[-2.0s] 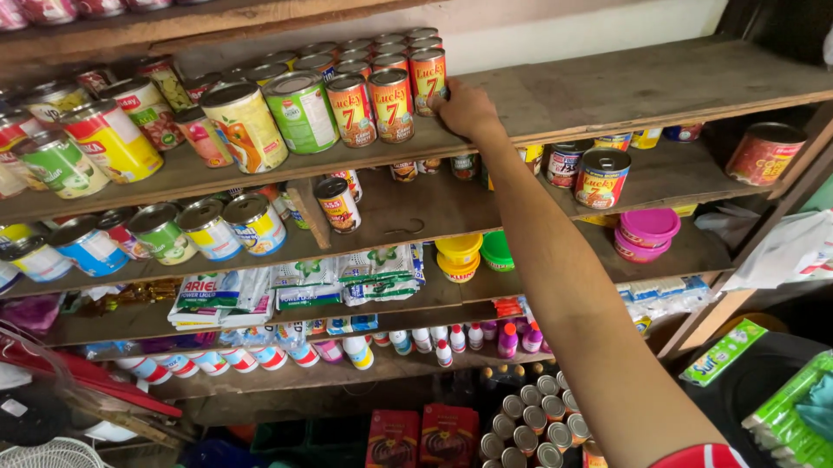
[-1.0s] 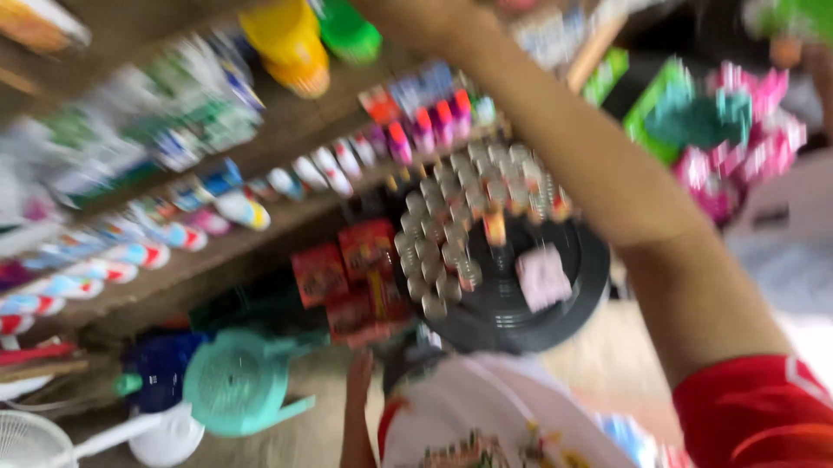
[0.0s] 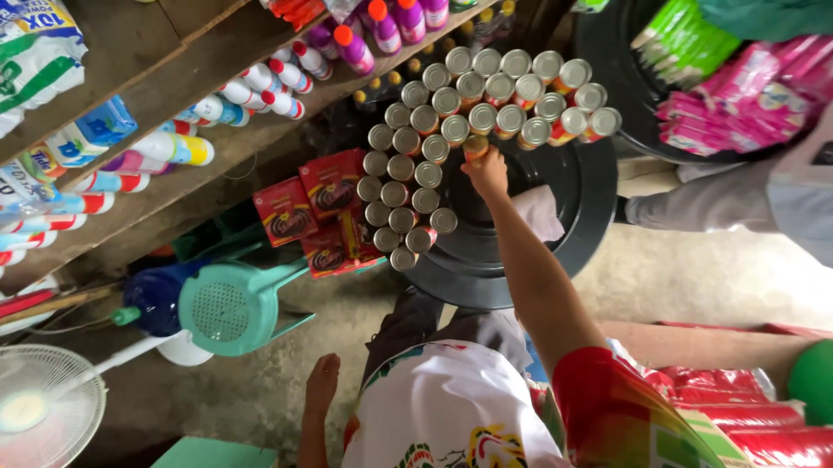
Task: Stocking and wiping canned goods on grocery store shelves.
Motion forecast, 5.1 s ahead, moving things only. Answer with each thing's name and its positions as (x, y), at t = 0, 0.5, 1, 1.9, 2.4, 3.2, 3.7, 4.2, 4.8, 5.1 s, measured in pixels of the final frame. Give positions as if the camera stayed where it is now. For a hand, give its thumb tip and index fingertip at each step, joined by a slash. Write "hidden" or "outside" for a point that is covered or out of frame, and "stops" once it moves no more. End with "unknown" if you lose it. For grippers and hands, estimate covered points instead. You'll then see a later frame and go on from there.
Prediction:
red and yellow Lucky 7 can: (476, 148) (414, 251) (418, 282) (526, 295) (544, 307) (518, 310) (495, 295) (510, 284) (520, 298) (527, 298)
pale pink cloth: (538, 213) (538, 213) (511, 218) (551, 246) (577, 278) (561, 249) (538, 250) (559, 237) (554, 256) (566, 235)
left hand: (338, 358)/(335, 354) (427, 266)/(413, 241) (429, 286)/(418, 259) (522, 285)/(523, 215) (523, 281)/(541, 233) (518, 294)/(525, 236) (488, 220)/(516, 203) (493, 200)/(533, 211) (486, 192)/(531, 222) (498, 191)/(548, 205)
right hand: (463, 164)/(487, 147) (430, 280)/(435, 256) (518, 207)/(511, 180) (540, 268)/(570, 208) (563, 291)/(563, 262) (556, 255)/(577, 225) (512, 257)/(557, 224) (538, 248)/(581, 210) (520, 273)/(567, 242) (545, 248)/(601, 212)

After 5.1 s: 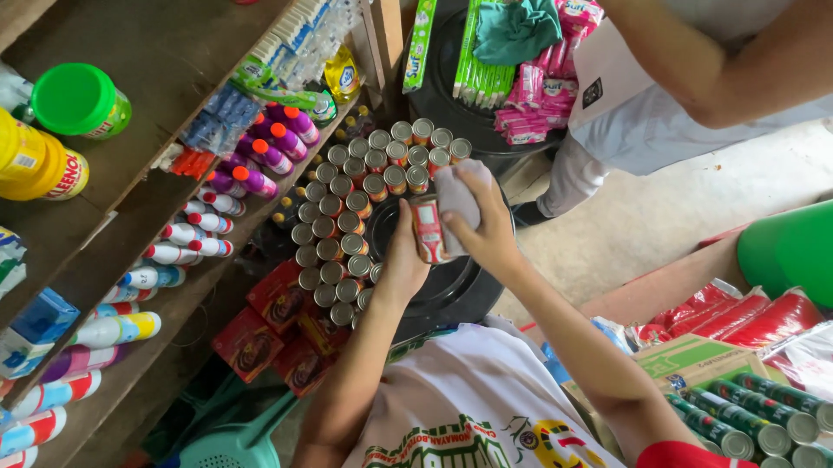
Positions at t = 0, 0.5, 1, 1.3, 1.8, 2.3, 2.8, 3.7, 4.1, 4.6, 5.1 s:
red and yellow Lucky 7 can: (429, 230) (427, 225) (421, 218) (421, 199) (418, 205) (426, 205) (426, 208) (418, 212) (415, 210) (418, 199) (408, 207)
pale pink cloth: (458, 203) (456, 203) (453, 199) (440, 234) (440, 241) (451, 236) (463, 218) stops
left hand: (401, 202)/(441, 196) (399, 200)/(432, 191) (394, 200)/(428, 186) (399, 203)/(420, 188) (395, 206)/(419, 194) (421, 214)/(426, 199) (404, 205)/(437, 194) (399, 210)/(426, 202) (397, 207)/(423, 199) (408, 200)/(413, 183) (385, 206)/(408, 193)
right hand: (449, 218)/(463, 173) (447, 217)/(460, 175) (445, 211)/(457, 170) (426, 266)/(431, 228) (426, 270)/(432, 232) (437, 258)/(447, 221) (469, 211)/(474, 188) (455, 237)/(445, 215) (452, 227)/(447, 210) (457, 217)/(456, 202) (452, 213)/(455, 197)

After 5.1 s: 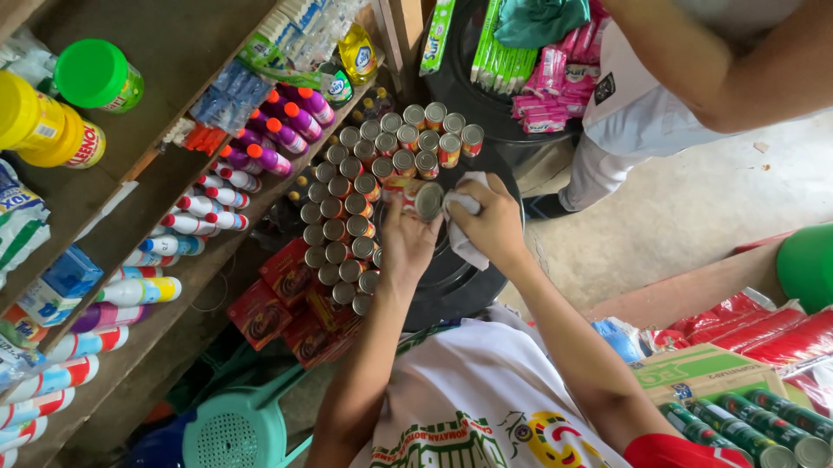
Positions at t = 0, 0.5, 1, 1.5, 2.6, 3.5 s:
red and yellow Lucky 7 can: (413, 198) (404, 203) (396, 225) (419, 213) (419, 185) (390, 202)
pale pink cloth: (466, 218) (459, 252) (451, 257) (439, 254) stops
left hand: (390, 195)/(414, 183) (381, 203)/(404, 190) (367, 226)/(400, 203) (390, 203)/(433, 198) (428, 217)/(408, 181) (398, 240)/(371, 192)
right hand: (454, 206)/(459, 190) (447, 243)/(453, 222) (447, 255)/(452, 221) (440, 180)/(404, 179) (415, 165)/(433, 152) (399, 212)/(395, 162)

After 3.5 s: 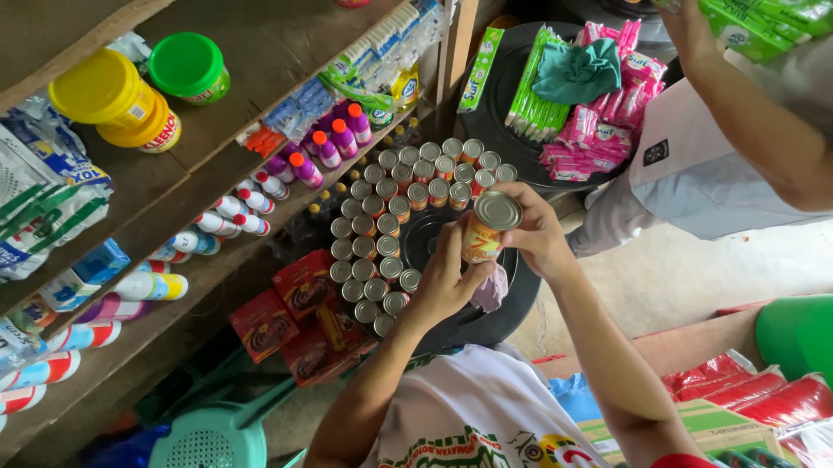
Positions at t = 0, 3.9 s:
right hand: (501, 239)/(494, 191) (160, 26)/outside

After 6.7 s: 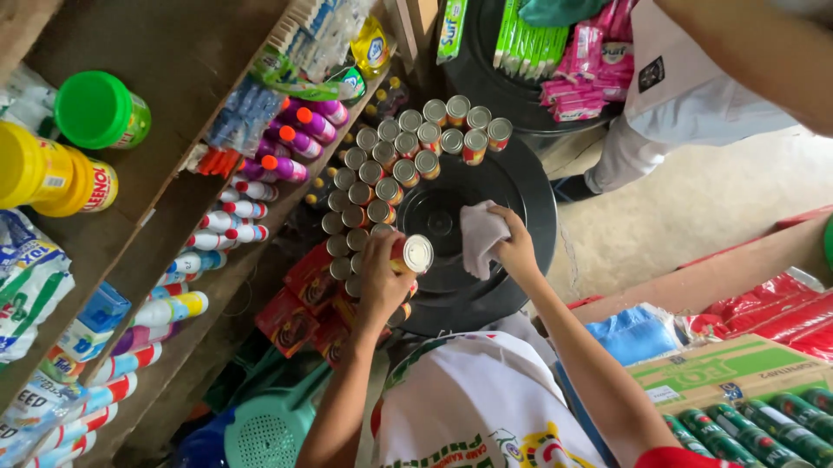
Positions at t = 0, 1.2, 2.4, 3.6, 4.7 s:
red and yellow Lucky 7 can: (410, 255) (436, 246) (430, 224) (448, 250) (453, 236)
pale pink cloth: (482, 235) (493, 256) (474, 235) (476, 270) (483, 280)
left hand: (414, 262)/(401, 237) (423, 255)/(429, 224) (426, 234)/(426, 201) (452, 260)/(449, 226) (447, 249)/(447, 216)
right hand: (488, 240)/(487, 213) (508, 276)/(480, 249) (472, 259)/(473, 223) (475, 275)/(463, 249) (473, 267)/(459, 247)

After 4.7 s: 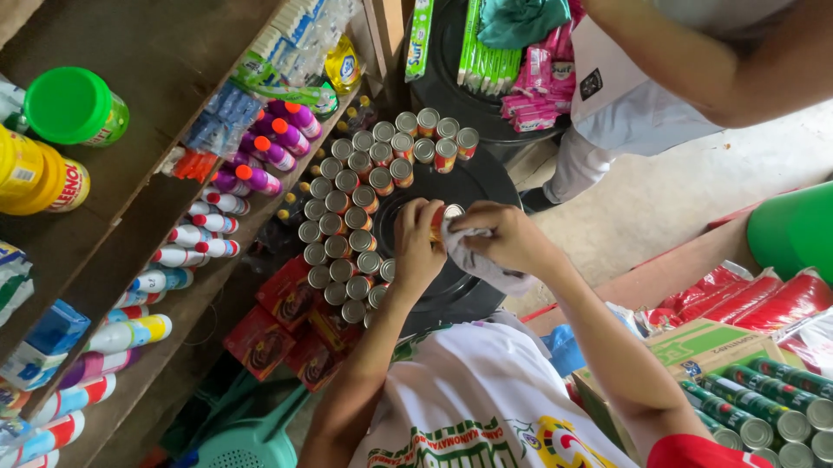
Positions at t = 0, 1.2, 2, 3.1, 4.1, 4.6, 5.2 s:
red and yellow Lucky 7 can: (445, 222) (436, 222) (431, 225) (436, 208) (438, 207) (433, 212) (426, 203)
pale pink cloth: (479, 254) (452, 209) (463, 221) (472, 218) (472, 214) (469, 207) (458, 209)
left hand: (439, 237)/(438, 203) (441, 221)/(444, 192) (411, 210)/(446, 196) (415, 195)/(445, 187) (421, 193)/(451, 184) (412, 193)/(441, 185) (403, 195)/(442, 187)
right hand: (469, 243)/(454, 225) (437, 238)/(458, 189) (454, 245)/(471, 203) (461, 237)/(483, 194) (459, 234)/(484, 193) (458, 224)/(482, 186) (450, 223)/(471, 184)

